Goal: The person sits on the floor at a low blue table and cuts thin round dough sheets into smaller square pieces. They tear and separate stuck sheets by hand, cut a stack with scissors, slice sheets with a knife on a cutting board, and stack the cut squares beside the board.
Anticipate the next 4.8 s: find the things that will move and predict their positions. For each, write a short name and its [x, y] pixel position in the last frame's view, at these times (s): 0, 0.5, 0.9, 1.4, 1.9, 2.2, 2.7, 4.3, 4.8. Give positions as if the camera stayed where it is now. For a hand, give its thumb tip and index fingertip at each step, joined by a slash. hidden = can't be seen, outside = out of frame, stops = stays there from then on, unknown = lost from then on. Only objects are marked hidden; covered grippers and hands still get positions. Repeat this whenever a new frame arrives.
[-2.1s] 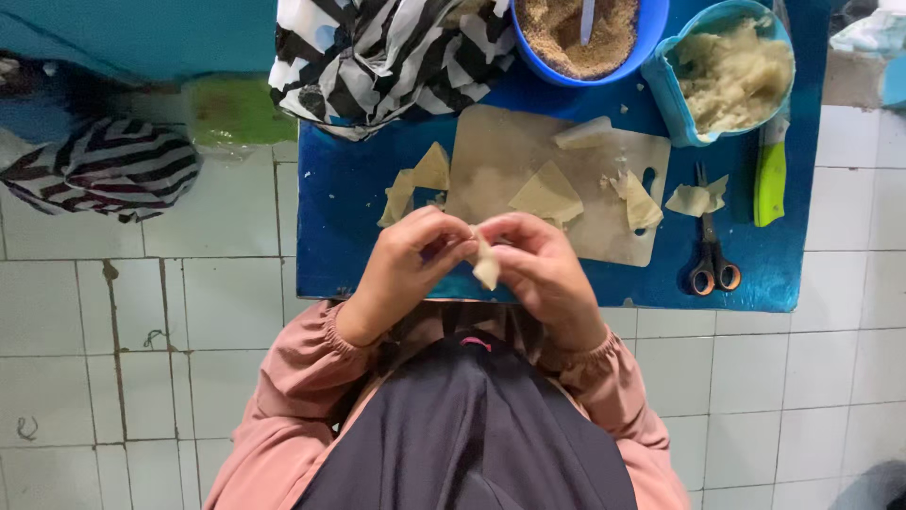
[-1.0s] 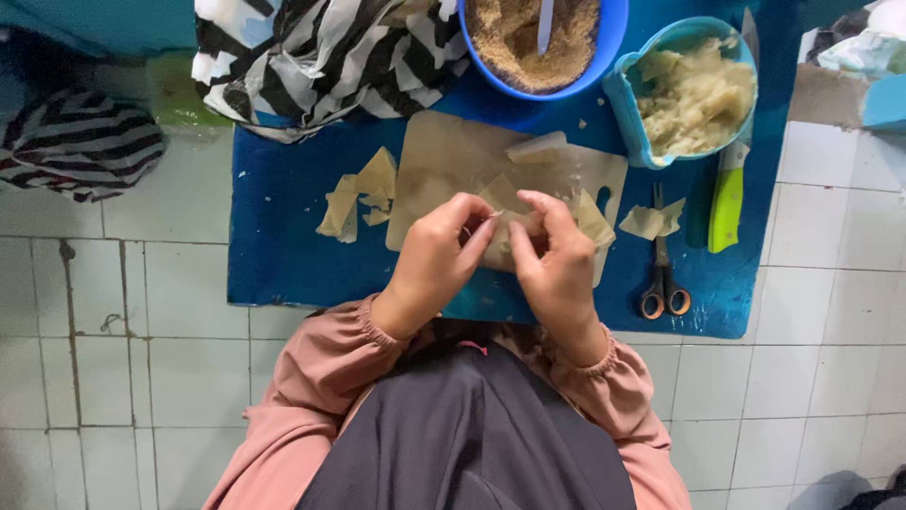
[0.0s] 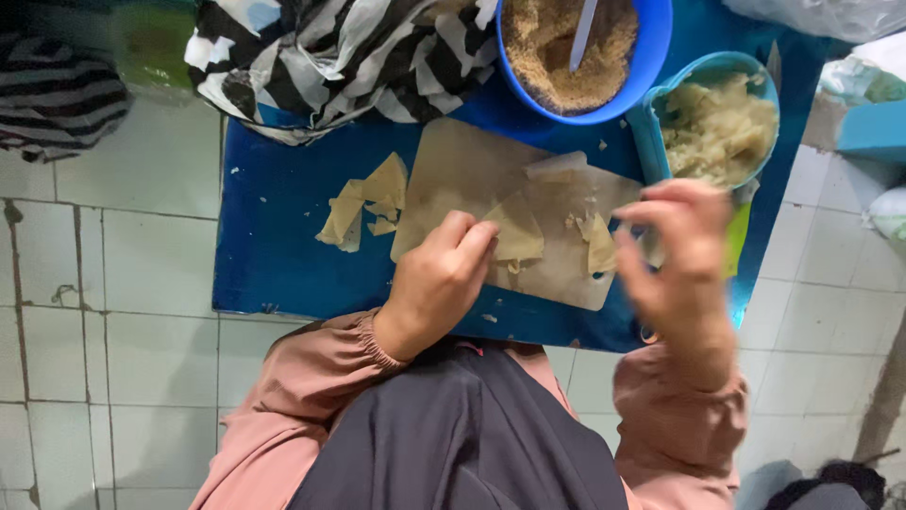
white plastic spoon: [585, 25] [585, 25] [585, 25] [585, 25] outside outside [635, 10] hidden [672, 19]
right hand: [621, 236]/[624, 210] [569, 239]/[530, 192] [648, 207]/[715, 165] [643, 8]/[654, 14] outside outside [658, 19]/[655, 5] [595, 59]/[604, 58] [544, 232]/[550, 229]

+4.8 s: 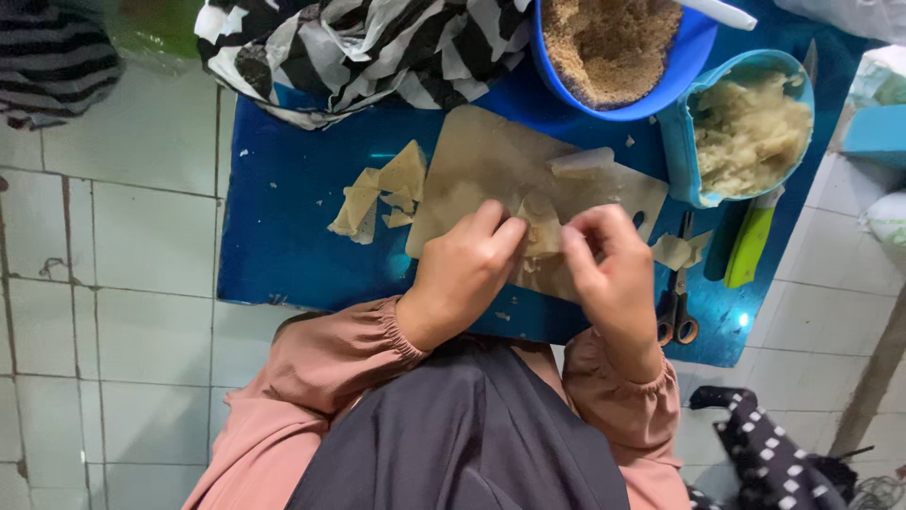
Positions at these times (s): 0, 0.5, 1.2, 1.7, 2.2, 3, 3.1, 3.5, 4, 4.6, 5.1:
left hand: [516, 244]/[515, 237] [512, 244]/[529, 226] [510, 236]/[515, 225] [502, 226]/[502, 218] [504, 218]/[506, 211] [527, 214]/[544, 187] [526, 216]/[544, 190] [514, 225]/[527, 208] [505, 243]/[524, 196] [499, 250]/[501, 192] [503, 254]/[523, 209]
right hand: [565, 230]/[572, 227] [546, 238]/[548, 225] [535, 238]/[541, 234] [537, 227]/[542, 225] [538, 232]/[545, 218] [534, 220]/[541, 206] [537, 220]/[540, 205] [535, 240]/[542, 233] [535, 253]/[539, 218] unknown

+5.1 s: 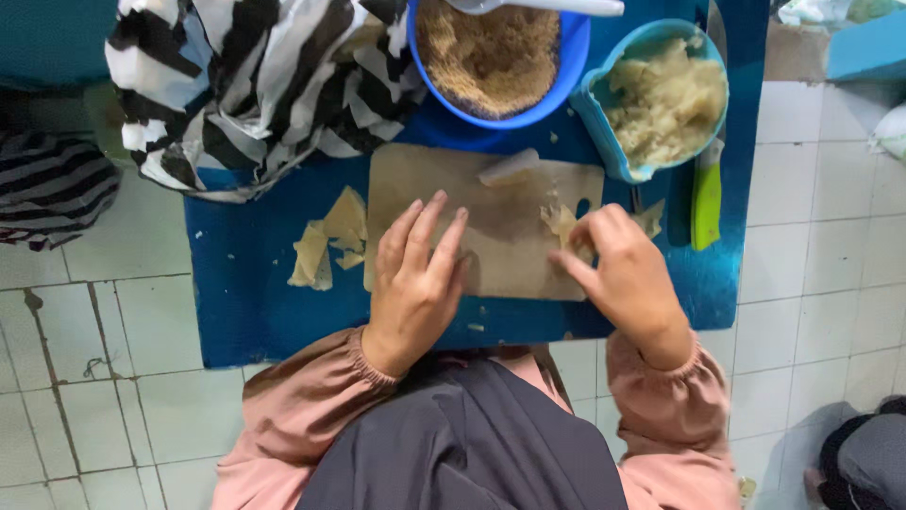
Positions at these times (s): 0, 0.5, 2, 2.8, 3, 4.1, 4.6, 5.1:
thin translucent dough wrapper: [510, 169] [509, 146] [461, 236] stops
crumpled dough scrap: [563, 227] [563, 227] hidden [561, 223] [567, 237] [442, 209] [421, 261] [463, 274]
wide dough strip: hidden hidden hidden hidden hidden [337, 224] [300, 210] [300, 210]
left hand: [460, 260]/[462, 213] [497, 153]/[504, 134] [440, 257]/[461, 222] [452, 294]/[454, 270] [501, 297]/[507, 279] [309, 232]/[299, 231] [402, 255]/[401, 232] [450, 271]/[452, 237]
right hand: [567, 247]/[583, 238] [554, 188]/[560, 166] [518, 237]/[498, 226] [570, 247]/[580, 238] [585, 239]/[582, 239] [488, 197]/[485, 190] [455, 259]/[450, 253] [476, 259]/[476, 254]

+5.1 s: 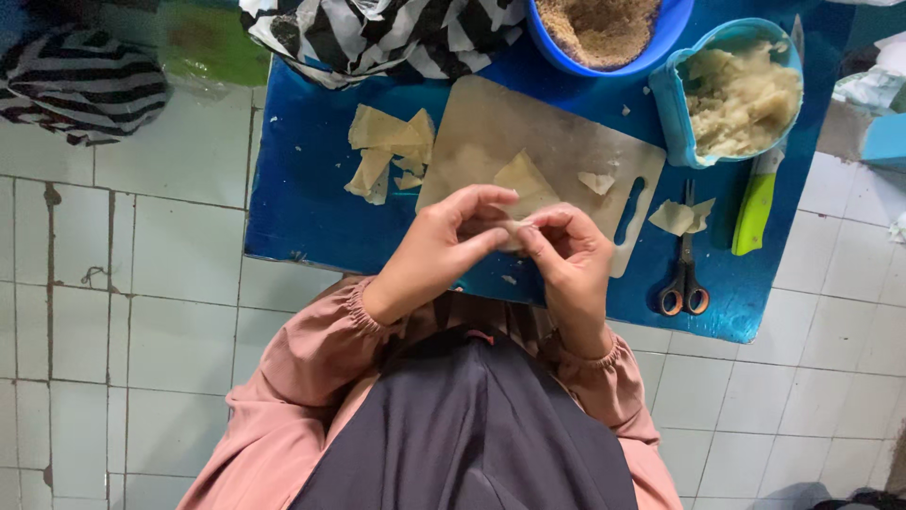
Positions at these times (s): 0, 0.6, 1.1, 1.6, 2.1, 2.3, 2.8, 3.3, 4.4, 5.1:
white plastic spoon: outside outside outside outside outside outside outside outside outside [657, 13]
crumpled dough scrap: [517, 231] [525, 214] [518, 227] [515, 216] [517, 197] [536, 203] stops
left hand: [501, 230]/[510, 197] [505, 229]/[514, 180] [507, 221]/[517, 203] [498, 216]/[493, 207] [494, 201]/[488, 194] [495, 207]/[495, 201] [499, 197]/[496, 195] [502, 185]/[490, 179] [507, 196]/[496, 177] [507, 195]/[510, 158]
right hand: [526, 226]/[527, 222] [539, 219]/[546, 216] [542, 214]/[542, 184] [526, 220]/[525, 214] [533, 208]/[543, 195] [640, 200]/[652, 182] [686, 180]/[697, 170] [541, 199]/[519, 150] [698, 8]/outside outside

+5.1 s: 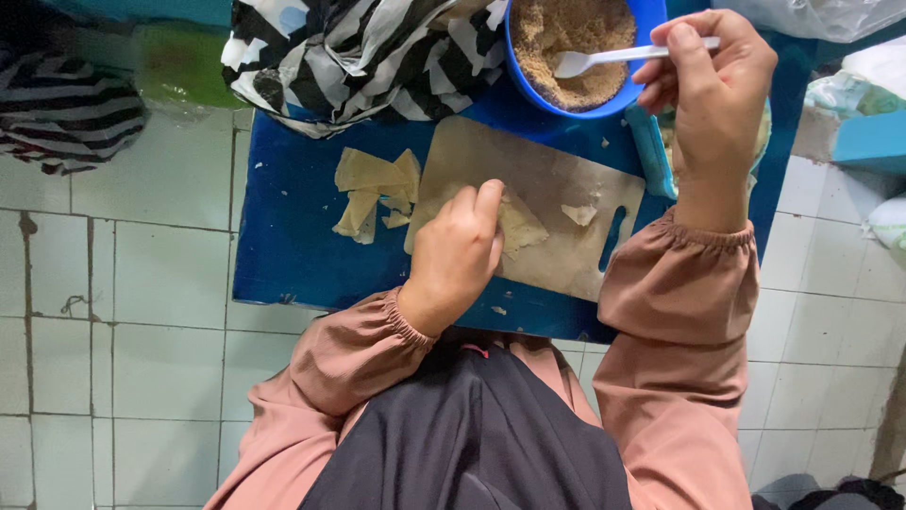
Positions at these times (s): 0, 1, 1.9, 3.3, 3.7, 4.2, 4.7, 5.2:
white plastic spoon: [630, 54] [654, 120] [543, 257] [595, 60] stops
thin translucent dough wrapper: [520, 224] [520, 224] [520, 224] [513, 222] [510, 205] [506, 207] [505, 204] [505, 199]
left hand: [493, 224]/[495, 191] [484, 216]/[482, 202] [484, 200]/[489, 172] [503, 226]/[492, 217] [489, 229]/[502, 220] [487, 233]/[490, 224] [490, 225]/[486, 219] [488, 222]/[495, 215]
right hand: [683, 24]/[664, 30] [728, 121]/[710, 120] [569, 300]/[561, 292] [539, 221]/[545, 205] [533, 242]/[521, 222] [519, 221]/[524, 218] [514, 218]/[513, 209] [515, 213]/[516, 204]

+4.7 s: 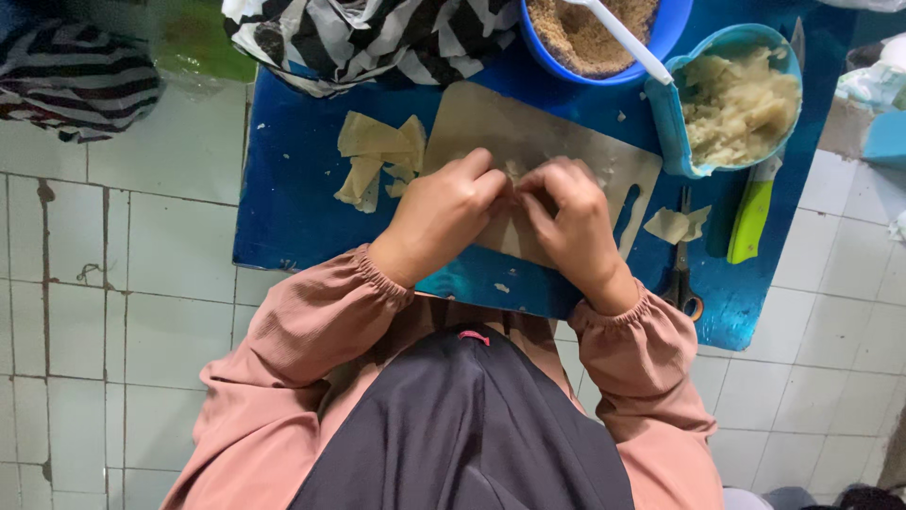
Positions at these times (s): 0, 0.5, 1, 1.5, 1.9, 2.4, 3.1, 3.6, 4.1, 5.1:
black-and-white striped plastic bag: [368, 40] [368, 40] [368, 40] [368, 40] [368, 40] [368, 40] [368, 40] [368, 40] [368, 40] outside
thin translucent dough wrapper: [512, 178] [513, 174] [518, 177] [518, 174] [515, 167] [516, 155] hidden hidden hidden hidden
wide dough strip: [369, 137] [369, 137] [369, 137] [369, 137] [369, 137] [369, 137] [369, 137] [360, 120] [371, 129] hidden
left hand: [497, 202]/[493, 195] [495, 199]/[502, 191] [492, 189]/[497, 180] [503, 188]/[521, 146] [496, 192]/[507, 156] [444, 174]/[457, 108] [336, 156]/[335, 129] [358, 163]/[337, 133] [350, 133]/[341, 114] outside
right hand: [522, 196]/[522, 186] [524, 191]/[525, 182] [522, 193]/[527, 181] [522, 194]/[525, 175] [528, 190]/[529, 165] [522, 169]/[529, 154] [788, 172]/[788, 174] [401, 142]/[392, 117] [422, 112]/[421, 87] outside

